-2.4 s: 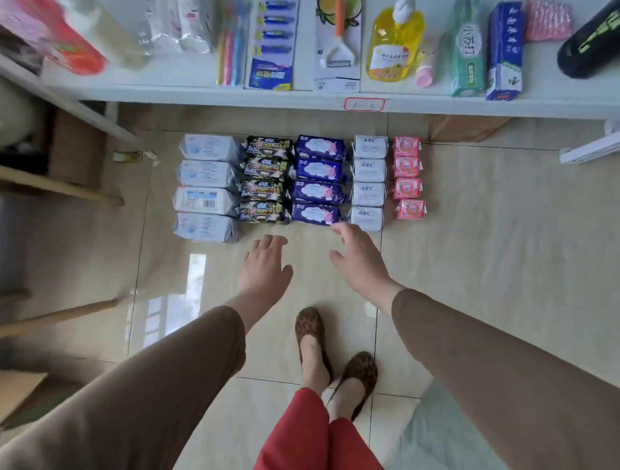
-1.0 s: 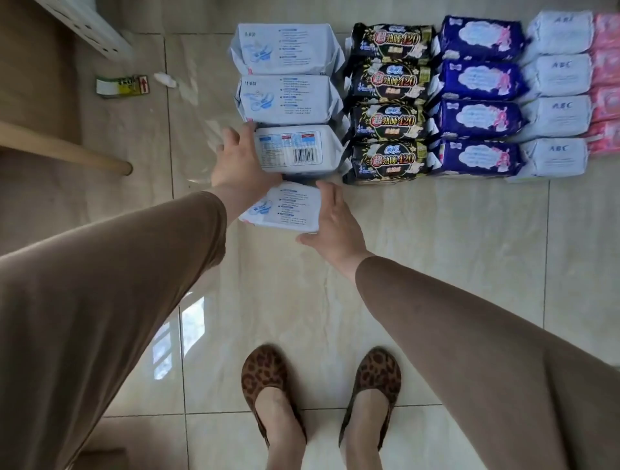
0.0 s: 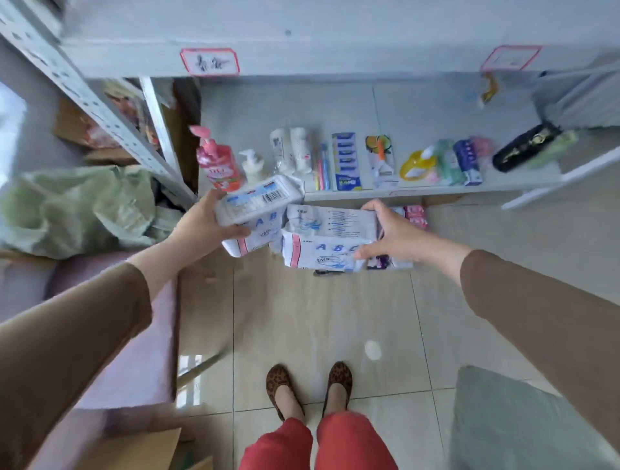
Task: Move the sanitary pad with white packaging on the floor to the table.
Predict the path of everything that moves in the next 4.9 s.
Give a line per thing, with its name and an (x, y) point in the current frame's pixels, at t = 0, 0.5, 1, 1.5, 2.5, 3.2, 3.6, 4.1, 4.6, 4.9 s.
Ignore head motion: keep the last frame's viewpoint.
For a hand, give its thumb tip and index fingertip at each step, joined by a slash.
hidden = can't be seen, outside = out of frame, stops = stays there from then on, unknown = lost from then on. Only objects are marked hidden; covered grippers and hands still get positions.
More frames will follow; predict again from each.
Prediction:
white sanitary pad pack: (329, 237) (392, 18) outside outside outside outside stops
white sanitary pad pack with barcode: (261, 211) outside outside outside outside stops
white sanitary pad pack: (288, 243) (288, 243) (288, 243) (288, 243) (288, 243) (288, 243) (288, 243) (288, 243) (282, 246) (278, 253)
left hand: (251, 231)/(231, 197) outside outside outside outside (256, 52)/(253, 40) (264, 240)/(261, 228) (270, 259)/(259, 241) (278, 235)/(271, 213) (281, 241)/(274, 220)
right hand: (353, 257)/(360, 216) (451, 21)/outside outside outside outside (342, 14)/(336, 2) (314, 219)/(315, 204) (308, 256)/(313, 240) (296, 254)/(297, 234) (288, 263)/(291, 246)

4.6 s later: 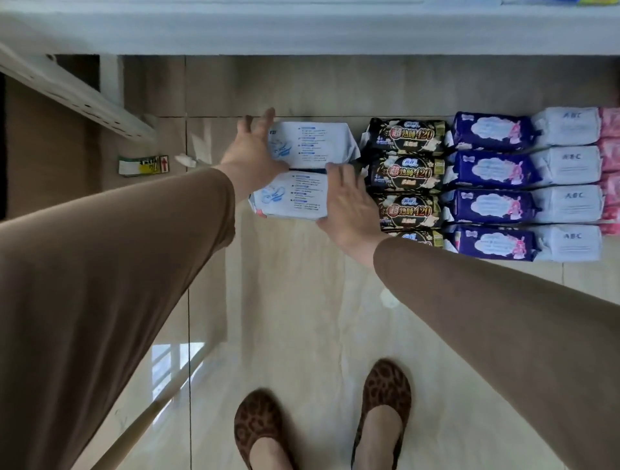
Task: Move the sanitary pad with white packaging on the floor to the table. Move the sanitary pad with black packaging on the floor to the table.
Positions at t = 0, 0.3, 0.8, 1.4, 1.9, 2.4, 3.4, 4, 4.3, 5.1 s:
white sanitary pad pack: (293, 195) (284, 210) (302, 339) hidden hidden hidden hidden hidden hidden hidden
white sanitary pad pack: (310, 145) (315, 151) (249, 134) hidden hidden hidden hidden hidden hidden hidden
left hand: (285, 167)/(269, 109) (291, 182)/(276, 129) (222, 223)/(170, 110) unknown
right hand: (327, 216)/(330, 168) (306, 234)/(314, 197) (371, 426)/(396, 284) unknown

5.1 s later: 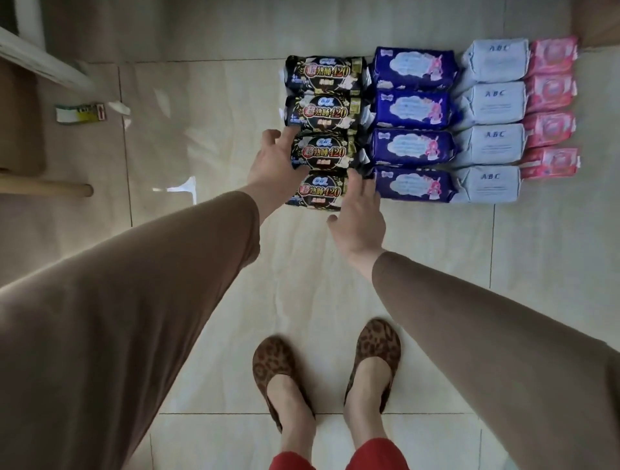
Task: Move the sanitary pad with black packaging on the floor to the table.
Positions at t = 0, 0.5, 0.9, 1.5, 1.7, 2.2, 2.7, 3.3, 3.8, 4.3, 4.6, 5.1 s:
black sanitary pad pack: (320, 190) (308, 210) (331, 237) hidden hidden hidden hidden hidden hidden hidden hidden hidden
black sanitary pad pack: (324, 151) (324, 165) (258, 113) hidden hidden hidden hidden hidden hidden hidden hidden hidden
left hand: (304, 168)/(298, 128) (303, 183)/(298, 154) (229, 172)/(205, 110) unknown
right hand: (335, 216)/(349, 175) (328, 225)/(329, 202) (373, 271)/(382, 211) unknown

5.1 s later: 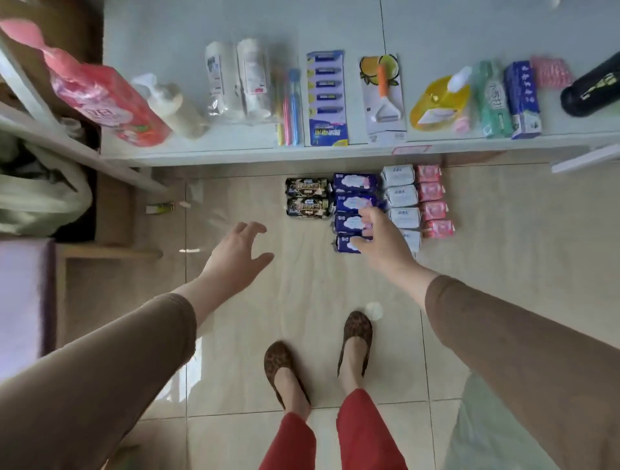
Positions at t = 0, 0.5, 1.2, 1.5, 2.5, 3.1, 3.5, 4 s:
black sanitary pad pack: (307, 206) (307, 206) (301, 228) (317, 221) hidden hidden hidden outside
black sanitary pad pack: (307, 187) (307, 187) (291, 201) (269, 189) hidden hidden hidden hidden
left hand: (272, 254)/(265, 231) (287, 212)/(278, 193) (280, 209)/(273, 198) (255, 201)/(239, 175) unknown
right hand: (353, 238)/(358, 214) (328, 221)/(333, 203) (313, 236)/(320, 223) (335, 227)/(343, 196) unknown

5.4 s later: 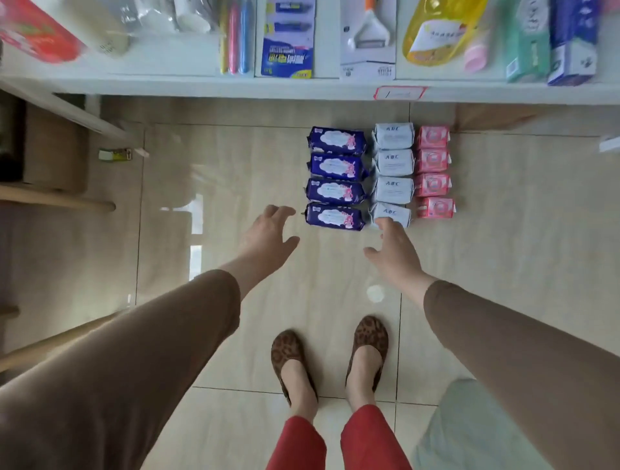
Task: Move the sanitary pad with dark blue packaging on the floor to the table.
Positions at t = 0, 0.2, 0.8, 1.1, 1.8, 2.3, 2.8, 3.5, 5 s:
dark blue sanitary pad pack: (334, 217) (334, 217) (325, 234) (342, 256) hidden hidden hidden hidden hidden
dark blue sanitary pad pack: (335, 191) (335, 191) (335, 197) (315, 199) hidden hidden hidden hidden hidden
left hand: (296, 237)/(292, 212) (309, 213)/(305, 190) (320, 208)/(314, 185) (296, 210)/(287, 186) unknown
right hand: (367, 248)/(376, 223) (356, 239)/(361, 214) (338, 244)/(342, 230) (359, 272)/(363, 245) unknown

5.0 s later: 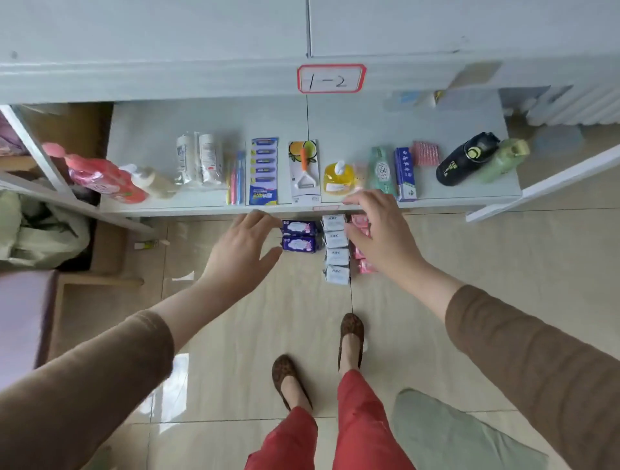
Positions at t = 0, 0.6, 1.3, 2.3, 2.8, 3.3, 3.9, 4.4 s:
dark blue sanitary pad pack: (299, 243) (299, 243) (294, 256) (409, 105) outside outside outside outside
dark blue sanitary pad pack: (299, 228) (299, 228) (300, 232) (219, 108) outside outside outside outside
left hand: (279, 248)/(280, 226) (284, 247)/(276, 233) (289, 242)/(287, 230) (194, 142)/(168, 86) outside outside outside outside
right hand: (349, 226)/(346, 205) (315, 258)/(317, 242) (306, 260)/(305, 252) (443, 130)/(458, 65) outside outside outside outside

